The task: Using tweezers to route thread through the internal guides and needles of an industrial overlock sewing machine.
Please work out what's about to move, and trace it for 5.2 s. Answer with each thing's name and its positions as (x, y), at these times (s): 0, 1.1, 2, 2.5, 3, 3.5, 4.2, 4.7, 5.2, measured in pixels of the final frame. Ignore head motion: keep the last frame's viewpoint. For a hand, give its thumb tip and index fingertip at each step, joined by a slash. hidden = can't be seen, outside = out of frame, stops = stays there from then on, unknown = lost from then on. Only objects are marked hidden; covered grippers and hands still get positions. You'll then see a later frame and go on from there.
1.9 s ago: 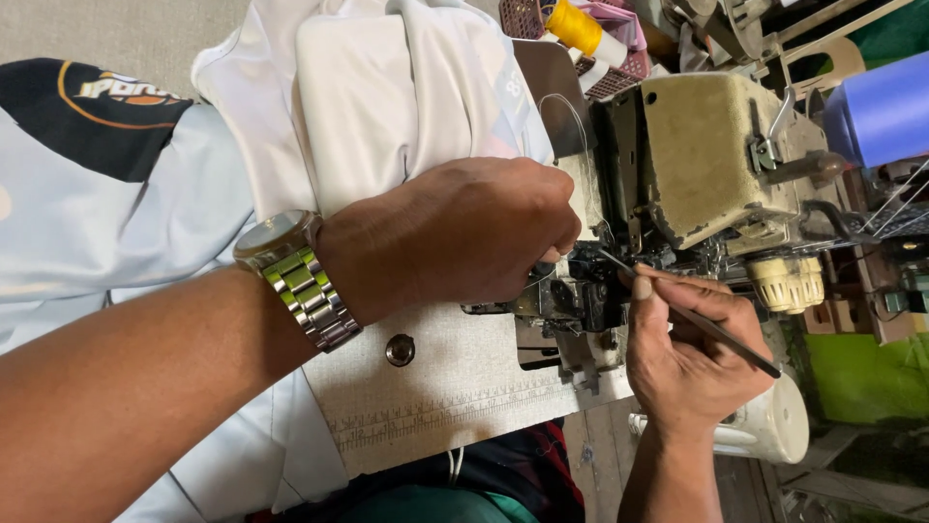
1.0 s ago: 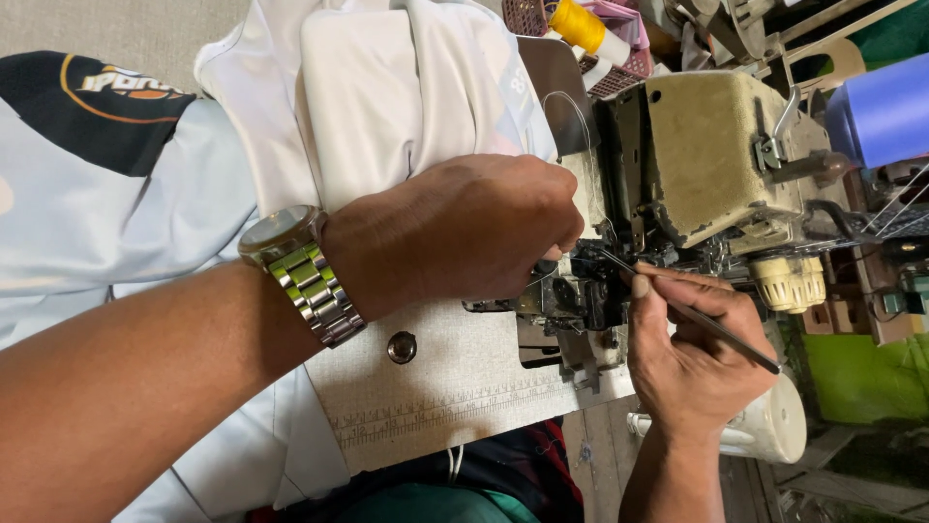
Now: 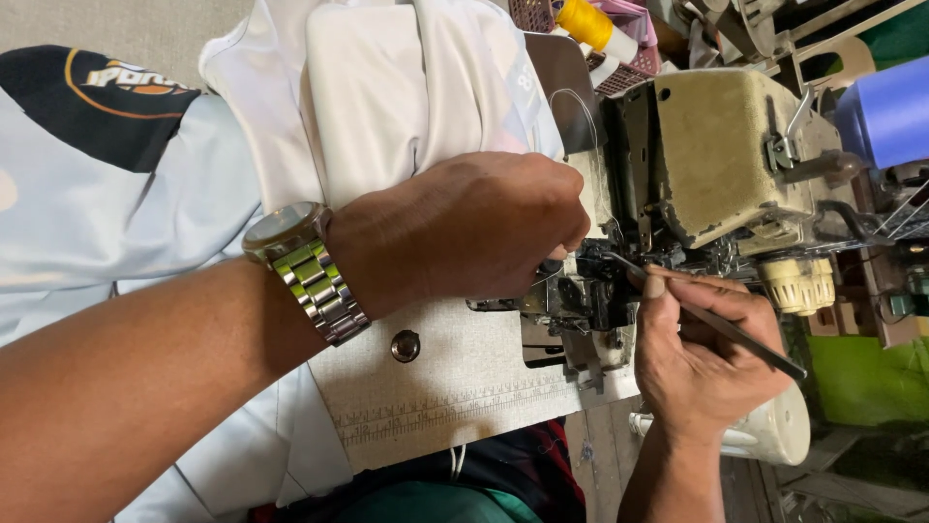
left hand: (546, 234)/(556, 243) (532, 236)/(540, 254) (535, 235)/(540, 253) (530, 228)/(537, 249) (522, 232)/(523, 255) (525, 230)/(524, 255) (533, 233)/(532, 256) stops

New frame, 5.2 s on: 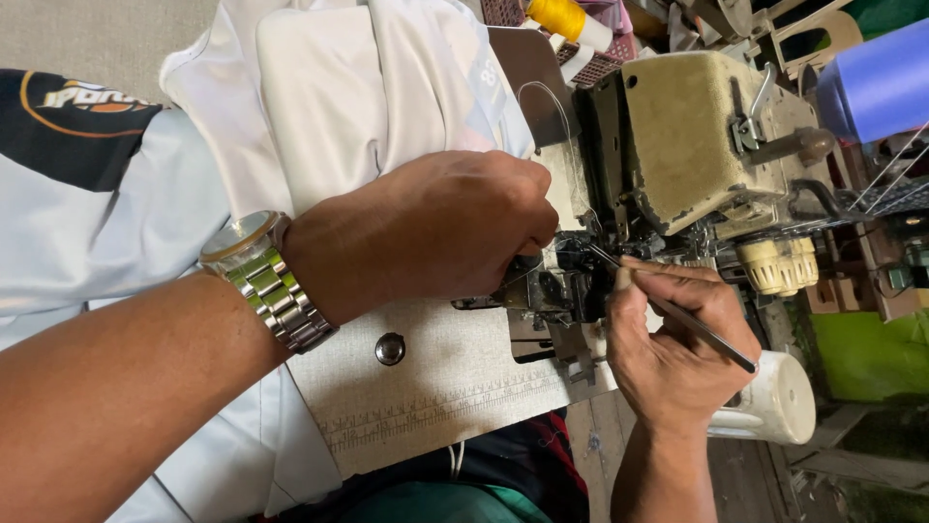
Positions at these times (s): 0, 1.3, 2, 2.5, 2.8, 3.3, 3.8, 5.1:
metal tweezers: (674, 309) (669, 310) (672, 317) (677, 329) (676, 333) (668, 331) (696, 339) (746, 353)
white thread strand: (570, 235) (568, 235) (566, 237) (535, 269) (531, 270) (529, 270) (563, 262) (561, 258)
left hand: (510, 237)/(512, 261) (503, 227)/(506, 254) (491, 231)/(500, 253) (498, 241)/(483, 254) (499, 239)/(476, 256) (504, 240)/(477, 253) (501, 249)/(474, 263) (493, 245)/(501, 245)
right hand: (622, 274)/(642, 279) (616, 274)/(637, 276) (621, 277)/(647, 289) (630, 285)/(657, 292) (629, 289)/(654, 297) (617, 287)/(639, 303) (647, 293)/(674, 301) (690, 304)/(727, 322)

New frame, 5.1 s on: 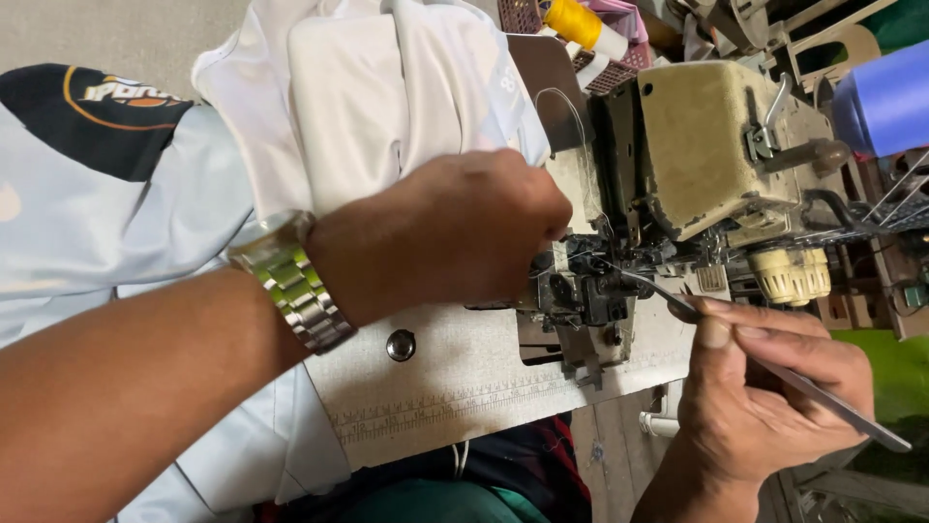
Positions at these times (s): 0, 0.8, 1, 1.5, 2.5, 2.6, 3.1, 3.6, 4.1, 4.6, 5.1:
metal tweezers: (765, 362) (787, 381) (834, 374) (877, 432) (786, 360) (808, 318) hidden hidden hidden hidden hidden
white thread strand: (581, 261) (616, 293) hidden hidden hidden hidden hidden hidden hidden hidden hidden
left hand: (513, 247)/(522, 247) (621, 287)/(604, 302) (584, 247)/(574, 293) (626, 266)/(621, 312) (442, 404)/(448, 393) (450, 402)/(454, 389) (463, 408)/(464, 410) (449, 416)/(463, 399) (451, 413)/(465, 400) (456, 422)/(465, 409) (462, 413)/(472, 393)
right hand: (709, 311)/(747, 330) (738, 346)/(788, 354) (817, 368)/(836, 362) (858, 422)/(869, 415) (787, 349)/(814, 319) (793, 331)/(835, 282) (779, 182)/(733, 185) (737, 181)/(711, 190) (711, 189)/(700, 199) (699, 212)/(697, 220) (711, 202)/(706, 193)

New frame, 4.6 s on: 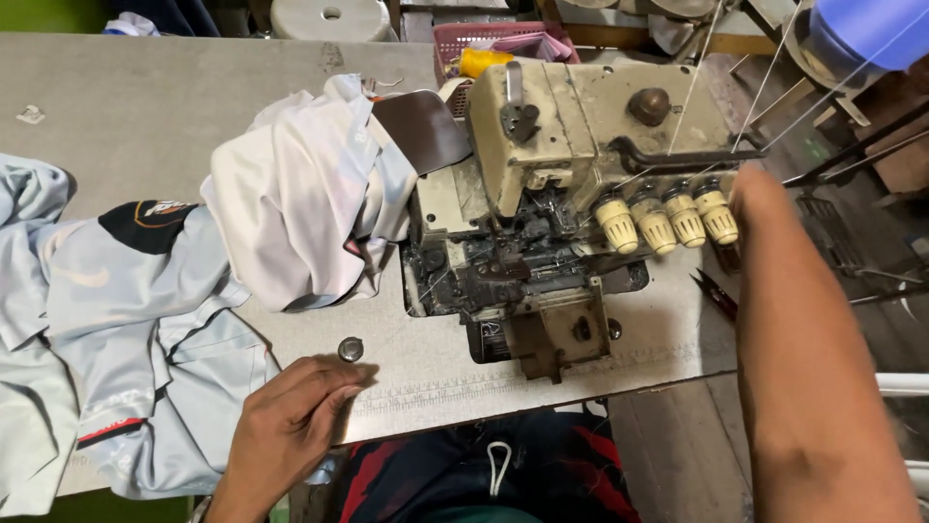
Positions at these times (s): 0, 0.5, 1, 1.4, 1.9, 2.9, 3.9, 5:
metal tweezers: hidden hidden hidden hidden hidden (422, 275) (458, 237) hidden
white thread strand: hidden hidden hidden hidden (386, 399) (449, 289) (449, 276) (450, 284)
left hand: (355, 386)/(368, 378) (367, 382)/(381, 367) (367, 369)/(376, 356) (377, 379)/(390, 364) (392, 444)/(404, 425) (360, 291)/(409, 251) (422, 239)/(464, 211) unknown
right hand: (726, 188)/(729, 196) (684, 173)/(689, 165) (636, 58)/(634, 80) (697, 153)/(687, 168) (655, 416)/(604, 426) (461, 406)/(444, 398) (451, 399)/(448, 398) (452, 397)/(444, 398)

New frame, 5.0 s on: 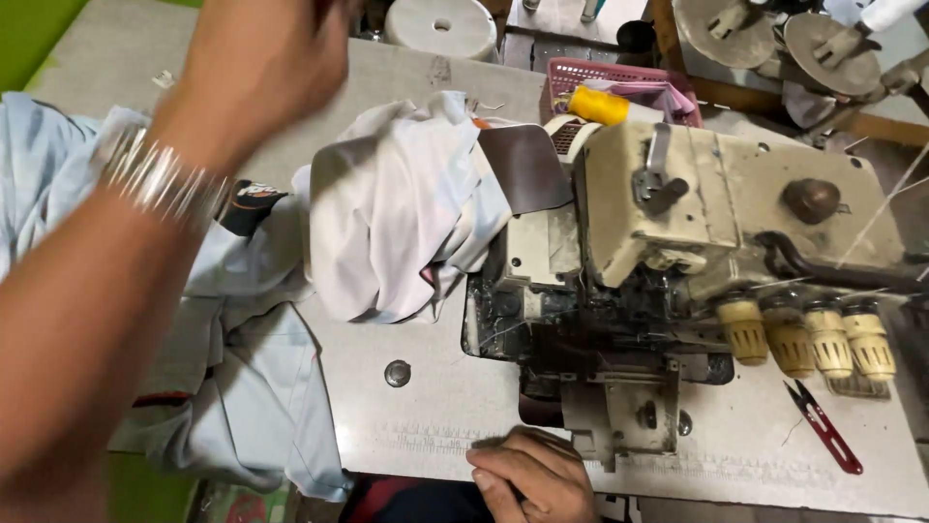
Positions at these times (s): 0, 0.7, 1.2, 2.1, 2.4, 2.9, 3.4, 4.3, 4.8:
metal tweezers: hidden hidden (655, 394) (646, 365) (673, 366) (693, 393) (701, 403) (640, 445) (653, 390)
right hand: (477, 459)/(468, 455) (567, 492)/(541, 495) (668, 410)/(650, 379) (645, 369)/(654, 344) (662, 378)/(666, 370) (676, 390)/(679, 401) (690, 407)/(677, 412) (640, 435)/(639, 410) (642, 402)/(641, 401)

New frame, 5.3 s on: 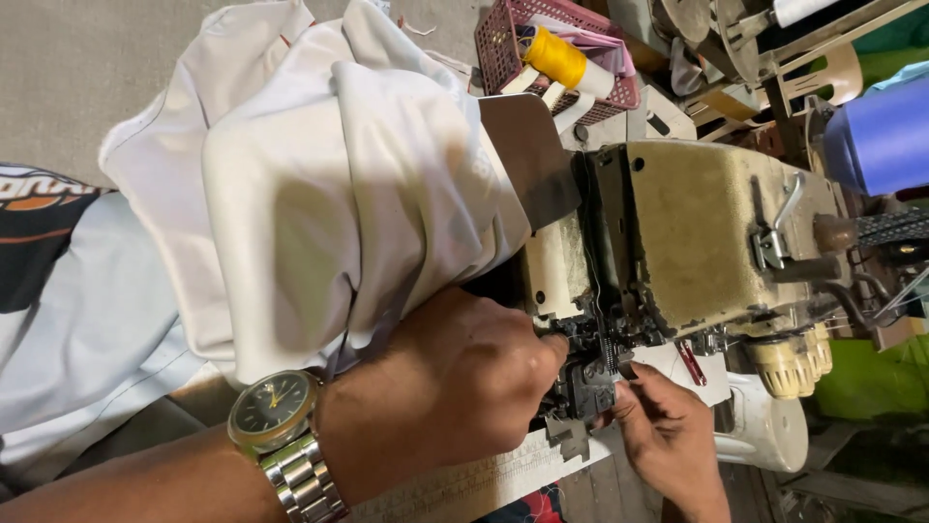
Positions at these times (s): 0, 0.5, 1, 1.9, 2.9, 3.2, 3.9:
metal tweezers: (621, 378) (592, 447) (585, 426) (620, 472) (704, 464) (678, 459) (753, 506)
white thread strand: hidden hidden hidden (647, 452) (720, 463) (699, 443) (715, 448)
left hand: (528, 369)/(511, 379) (493, 369)/(544, 346) (569, 397)/(616, 382) (679, 460)/(674, 449) outside outside/(738, 507) (703, 508)/(740, 491)
right hand: (611, 396)/(598, 389) (598, 428)/(587, 403) (588, 435)/(569, 420) (636, 501)/(605, 495) (718, 522)/(668, 470) (667, 499)/(658, 480) (750, 522)/outside

